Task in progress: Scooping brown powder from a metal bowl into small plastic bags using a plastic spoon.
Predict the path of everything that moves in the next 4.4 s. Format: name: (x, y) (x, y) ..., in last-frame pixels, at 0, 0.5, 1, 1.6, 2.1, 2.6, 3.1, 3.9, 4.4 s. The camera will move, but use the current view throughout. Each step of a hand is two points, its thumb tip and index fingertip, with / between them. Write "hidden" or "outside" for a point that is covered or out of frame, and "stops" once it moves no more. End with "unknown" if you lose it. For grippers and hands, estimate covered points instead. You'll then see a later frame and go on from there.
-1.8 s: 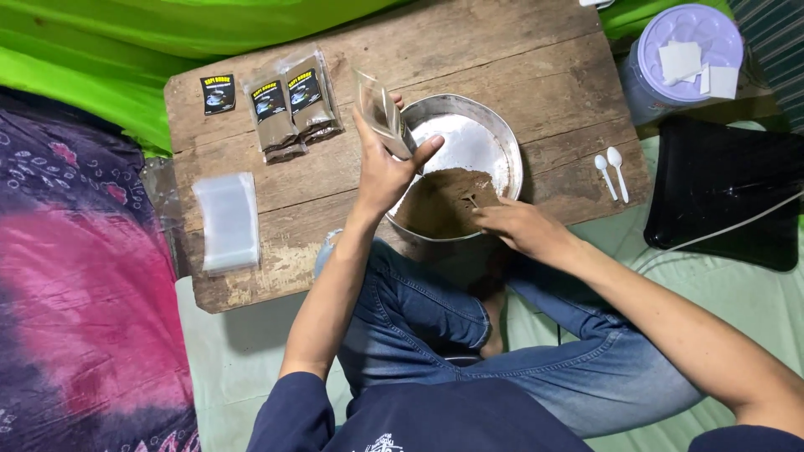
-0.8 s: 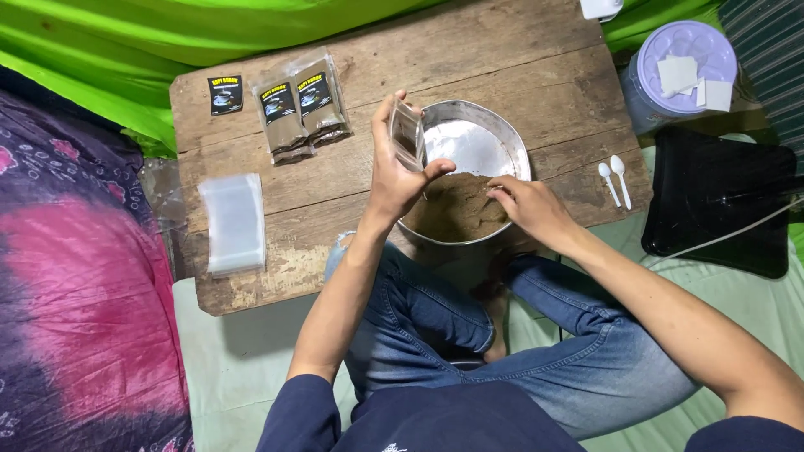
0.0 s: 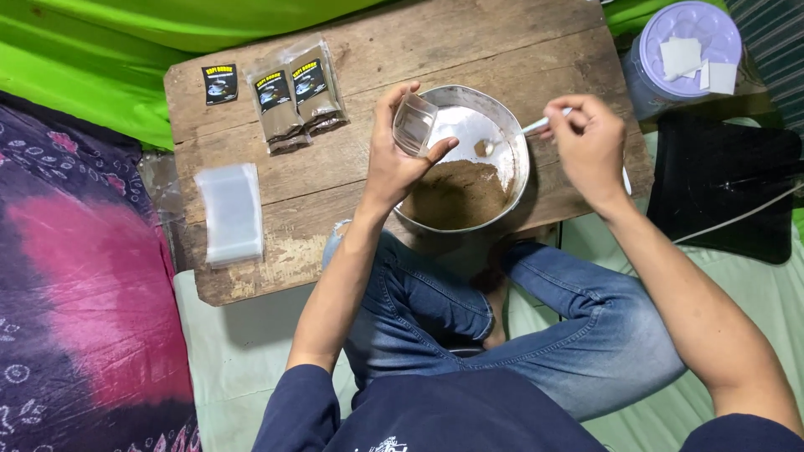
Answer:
clear plastic pouch with brown powder: (415, 126) (443, 139) (438, 137) (394, 129) (406, 124) (430, 133) (443, 141) (413, 142) (413, 134)
long spoon with light green handle: (518, 133) (506, 104) (485, 114) (488, 190) (479, 194) (527, 102) (469, 126) (504, 178) (479, 180)
left hand: (458, 146)/(415, 84) (481, 170)/(445, 104) (472, 166)/(443, 101) (435, 137)/(396, 81) (455, 151)/(409, 80) (472, 171)/(435, 92) (485, 179)/(450, 101) (441, 139)/(421, 105) (457, 145)/(407, 88)
right hand: (550, 114)/(550, 105) (550, 78)/(550, 74) (520, 101)/(527, 95) (499, 174)/(498, 174) (487, 182)/(485, 178) (574, 80)/(575, 72) (492, 125)/(484, 120) (510, 169)/(506, 160) (486, 179)/(484, 179)

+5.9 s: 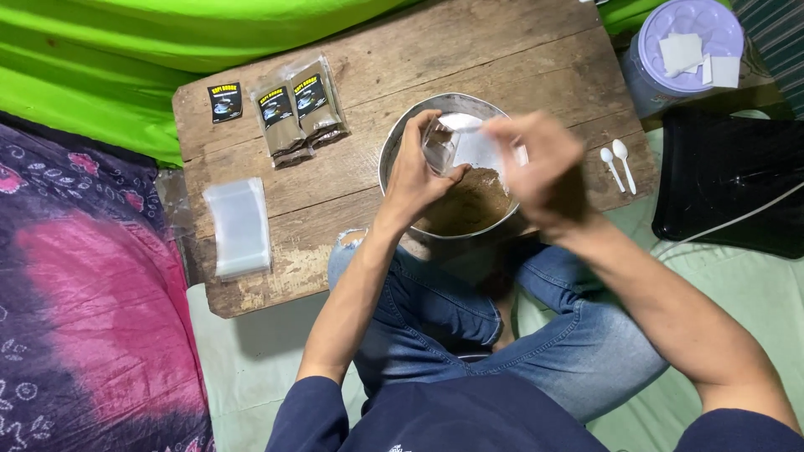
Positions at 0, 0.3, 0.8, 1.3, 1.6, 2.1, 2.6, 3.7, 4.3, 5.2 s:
clear plastic pouch with brown powder: (438, 147) (432, 147) (413, 156) (412, 152) (423, 146) (407, 131) (434, 149) (419, 138) (388, 124) (420, 123)
long spoon with light green handle: (470, 129) (464, 130) (495, 176) (493, 195) (478, 198) (477, 203) (482, 194) (481, 196) (476, 203) (502, 166)
left hand: (469, 172)/(439, 112) (465, 164)/(433, 110) (443, 148)/(413, 114) (452, 149)/(416, 112) (457, 162)/(401, 103) (437, 145)/(386, 91) (454, 176)/(401, 103) (453, 167)/(427, 100) (433, 145)/(418, 107) (445, 151)/(419, 98)
right hand: (491, 126)/(484, 129) (488, 135)/(483, 137) (508, 165)/(507, 153) (493, 187)/(492, 184) (484, 194)/(483, 191) (479, 201)/(480, 198) (489, 190)/(491, 190) (484, 192)/(484, 180) (483, 194)/(486, 191) (521, 147)/(520, 136)

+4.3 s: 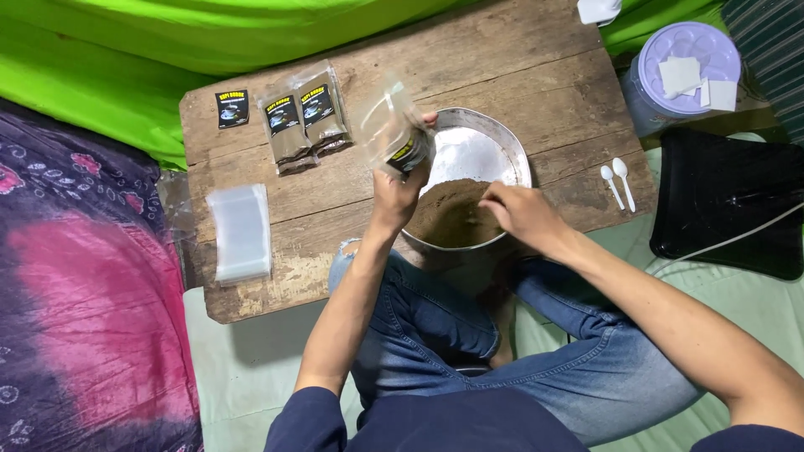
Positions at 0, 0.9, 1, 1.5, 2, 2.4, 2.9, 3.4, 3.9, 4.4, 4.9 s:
clear plastic pouch with brown powder: (397, 133) (428, 133) (428, 131) (453, 155) (451, 152) (424, 133) (416, 140) (419, 144) (447, 150) (459, 166) (443, 154)
long spoon with light green handle: (479, 213) (506, 178) (516, 163) (561, 103) (517, 113) (501, 204) (477, 206) (492, 194) (560, 116) (486, 149) (501, 181)
left hand: (442, 155)/(428, 118) (452, 161)/(427, 108) (451, 165)/(429, 107) (442, 185)/(440, 136) (452, 189)/(442, 132) (461, 163)/(432, 125) (462, 173)/(422, 117) (467, 173)/(430, 120) (472, 193)/(444, 135) (485, 205)/(461, 135) (481, 188)/(447, 134)
right hand: (486, 205)/(489, 201) (526, 159)/(525, 148) (539, 141)/(541, 131) (590, 88)/(614, 73) (564, 96)/(574, 95) (506, 199)/(505, 197) (486, 204)/(485, 197) (490, 193)/(495, 190) (589, 103)/(598, 92) (501, 151)/(502, 149) (507, 173)/(505, 177)

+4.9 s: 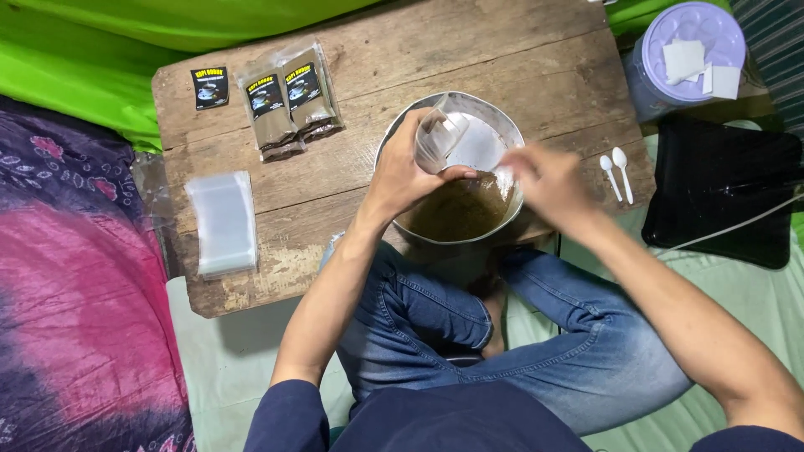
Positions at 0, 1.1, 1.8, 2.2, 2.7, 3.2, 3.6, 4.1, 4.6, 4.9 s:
clear plastic pouch with brown powder: (438, 138) (431, 136) (446, 139) (450, 144) (399, 135) (408, 138) (422, 136) (443, 138) (459, 150) (430, 134)
long spoon with light green handle: (499, 167) (484, 194) (558, 83) (503, 110) (481, 191) (474, 203) (495, 185) (550, 117) (492, 133) (566, 118)
left hand: (478, 174)/(443, 116) (477, 172)/(436, 105) (475, 186)/(441, 113) (479, 192)/(443, 117) (432, 139)/(406, 90) (432, 141)/(418, 84) (453, 163)/(423, 85) (452, 174)/(435, 96) (468, 183)/(451, 101) (450, 164)/(419, 91)
right hand: (505, 158)/(503, 163) (488, 184)/(484, 178) (590, 70)/(608, 48) (537, 94)/(548, 87) (492, 181)/(491, 177) (485, 192)/(482, 190) (499, 178)/(497, 176) (575, 108)/(585, 94) (508, 138)/(503, 135) (559, 113)/(561, 106)

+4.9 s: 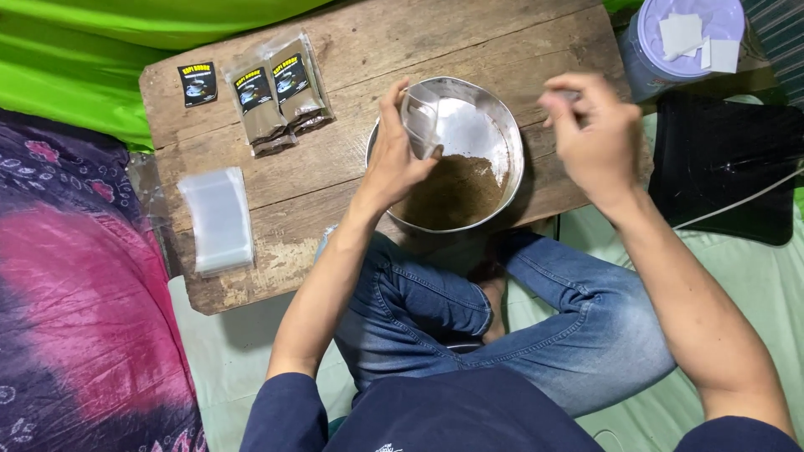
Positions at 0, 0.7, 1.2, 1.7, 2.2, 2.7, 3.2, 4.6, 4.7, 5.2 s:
clear plastic pouch with brown powder: (420, 122) (400, 121) (426, 141) (470, 94) (453, 78) (447, 108) (450, 107) (446, 114) (443, 118) (436, 119)
long spoon with light green handle: (553, 98) (469, 205) (478, 210) (491, 217) stops
left hand: (442, 151)/(406, 78) (436, 139)/(382, 75) (450, 138)/(387, 81) (462, 170)/(451, 130) (455, 152)/(441, 133) (445, 159)/(442, 129) (438, 155)/(444, 137) (454, 153)/(443, 138) (457, 161)/(443, 136) (444, 152)/(440, 132)
right hand: (548, 94)/(550, 86) (473, 224)/(473, 211) (441, 219)/(453, 135) (463, 172)/(452, 155) (447, 159)/(450, 148) (449, 162)/(441, 147) (451, 170)/(438, 125) (453, 145)/(446, 140) (453, 149)/(435, 150) (454, 156)/(450, 143)

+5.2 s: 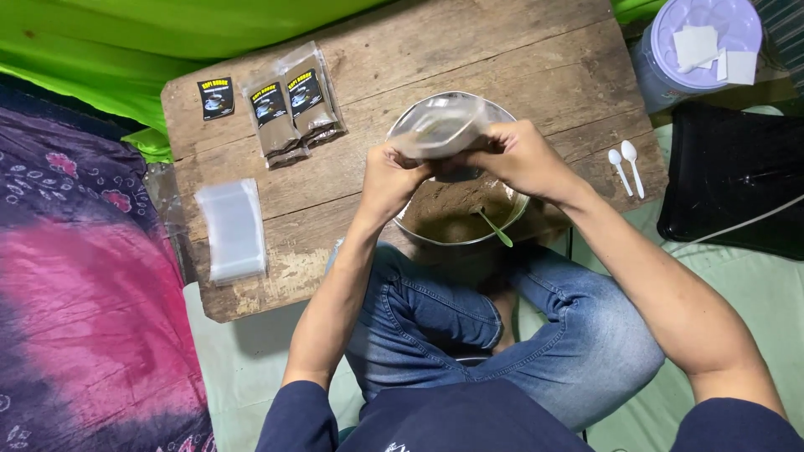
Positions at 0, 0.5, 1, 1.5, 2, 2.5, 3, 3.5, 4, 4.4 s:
clear plastic pouch with brown powder: (440, 132) (448, 128) (449, 134) (452, 139) (450, 143) (459, 133) (460, 137) (458, 142) (448, 159) (441, 158)
left hand: (448, 164)/(443, 144) (435, 149)/(435, 148) (449, 155)/(439, 137) (435, 148)/(434, 148) (455, 177)/(434, 125) (462, 195)/(443, 124) (464, 196)/(439, 114) (456, 190)/(444, 139) (440, 155)/(440, 141) (432, 148)/(432, 142)
right hand: (456, 168)/(453, 155) (459, 146)/(455, 156) (459, 151)/(460, 152) (452, 152)/(475, 163) (453, 143)/(457, 132) (476, 122)/(474, 117) (460, 143)/(456, 129) (469, 131)/(471, 117) (448, 161)/(444, 143) (450, 152)/(450, 130)

